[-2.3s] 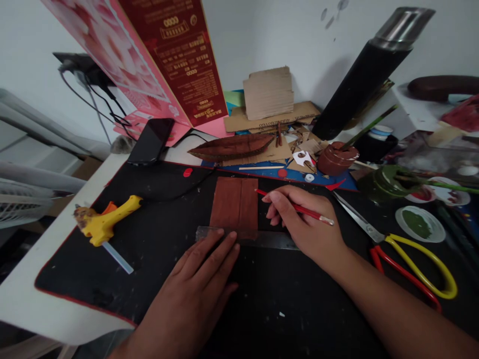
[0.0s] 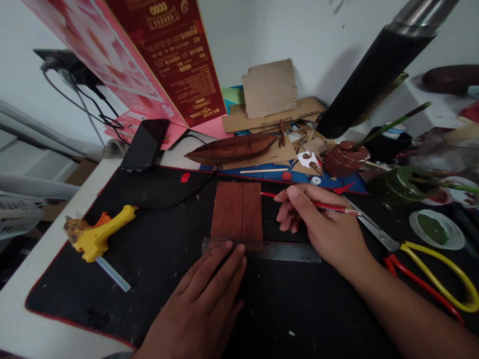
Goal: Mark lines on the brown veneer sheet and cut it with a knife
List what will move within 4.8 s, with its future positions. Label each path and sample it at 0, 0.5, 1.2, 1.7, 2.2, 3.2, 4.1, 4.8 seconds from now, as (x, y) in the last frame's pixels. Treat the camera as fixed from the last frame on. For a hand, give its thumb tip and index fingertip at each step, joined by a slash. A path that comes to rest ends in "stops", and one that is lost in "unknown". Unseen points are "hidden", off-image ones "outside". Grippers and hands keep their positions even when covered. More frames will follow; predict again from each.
red pencil: (311, 203) (312, 204) (310, 208) (310, 208) (299, 218) (269, 237) (283, 234) (292, 232)
clear plastic ruler: (261, 249) (261, 250) (262, 249) (262, 249) (262, 249) (249, 251) (259, 251) (260, 250)
left hand: (232, 290)/(248, 262) (241, 293)/(250, 262) (236, 292)/(250, 262) (237, 291)/(250, 263) (246, 296)/(251, 263) (247, 297)/(250, 261) (247, 299)/(250, 263) (236, 292)/(249, 262)
right hand: (284, 184)/(276, 202) (286, 185)/(277, 203) (288, 188)/(275, 212) (289, 187)/(275, 209) (277, 201)/(263, 222) (244, 222)/(244, 252) (256, 214)/(256, 245) (263, 212)/(265, 244)

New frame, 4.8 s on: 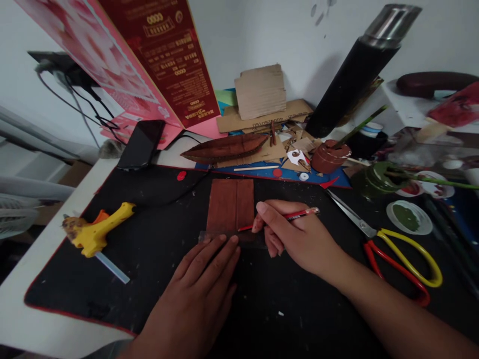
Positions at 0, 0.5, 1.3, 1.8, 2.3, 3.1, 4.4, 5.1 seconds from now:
red pencil: (278, 220) (282, 218) (306, 198) (319, 193) (312, 194) (330, 191) (294, 196) (284, 193)
clear plastic ruler: (252, 240) (253, 241) (266, 244) (266, 340) (290, 327) (274, 248) (263, 233) (259, 231)
left hand: (230, 278)/(242, 252) (227, 278)/(242, 252) (215, 264)/(223, 251) (219, 305)/(219, 318) (231, 286)/(236, 294) (220, 249)/(221, 247) (225, 247)/(225, 239) (220, 249)/(223, 245)
right hand: (253, 203)/(255, 232) (259, 197)/(259, 228) (286, 178)/(274, 203) (307, 169)/(287, 195) (297, 171)/(282, 195) (312, 165)/(293, 190) (278, 175)/(267, 198) (265, 175)/(261, 198)

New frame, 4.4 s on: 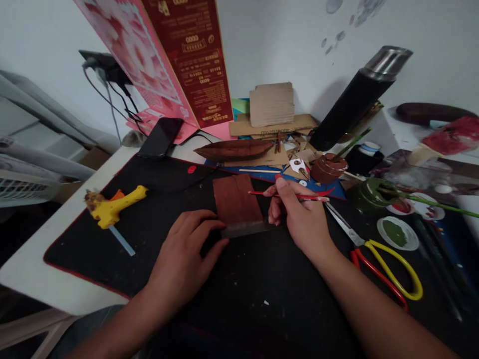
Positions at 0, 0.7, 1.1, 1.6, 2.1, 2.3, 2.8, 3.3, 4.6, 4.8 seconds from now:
red pencil: (289, 195) (280, 191) (277, 189) stops
right hand: (277, 175)/(265, 195) (266, 174)/(259, 194) (263, 173)/(258, 193) (265, 172)/(258, 189) (267, 171)/(258, 189) (267, 172)/(258, 189) (266, 171)/(258, 189) (266, 170)/(259, 189) stops

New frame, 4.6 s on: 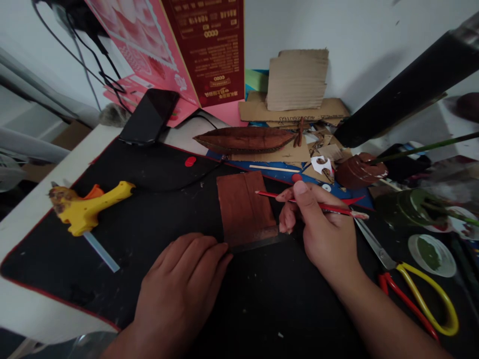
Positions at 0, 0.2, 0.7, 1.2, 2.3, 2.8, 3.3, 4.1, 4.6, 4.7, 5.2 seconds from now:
red pencil: (311, 204) (311, 205) (313, 210) (303, 227) (295, 229) (296, 227) (296, 227) (300, 225) (326, 223) (329, 223) (334, 229)
right hand: (293, 179)/(279, 201) (293, 179)/(279, 201) (295, 184)/(280, 208) (281, 203)/(269, 235) (270, 208)/(264, 241) (271, 206)/(266, 240) (272, 205)/(265, 240) (278, 202)/(269, 235) (311, 195)/(292, 224) (315, 194)/(294, 224) (316, 199)/(300, 231)

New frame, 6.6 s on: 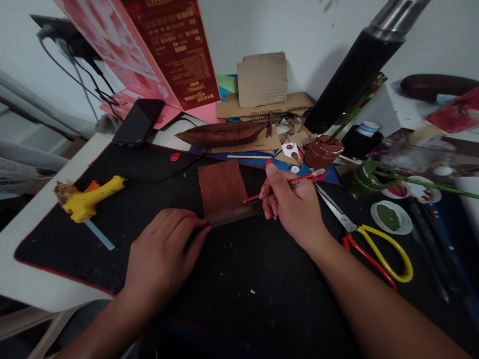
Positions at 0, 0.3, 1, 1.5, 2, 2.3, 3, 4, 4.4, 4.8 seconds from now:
red pencil: (284, 186) (281, 188) (284, 187) (285, 188) (290, 185) (289, 186) (280, 192) (276, 191) stops
right hand: (264, 160)/(264, 197) (260, 164)/(260, 199) (264, 162)/(264, 198) (266, 164)/(265, 199) (271, 161)/(269, 197) (270, 162)/(268, 197) (260, 169)/(258, 203) (257, 168)/(253, 200) stops

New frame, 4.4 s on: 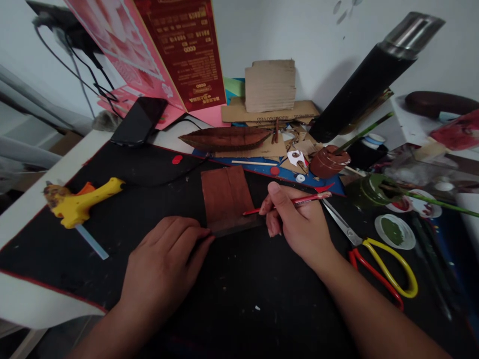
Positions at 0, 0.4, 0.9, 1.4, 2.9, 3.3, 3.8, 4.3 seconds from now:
left hand: (209, 234)/(206, 236) (209, 235)/(206, 236) (209, 234)/(206, 236) (209, 234)/(206, 236) (209, 234)/(206, 236) (208, 234)/(205, 237) (209, 234)/(206, 236) (212, 235)/(208, 227)

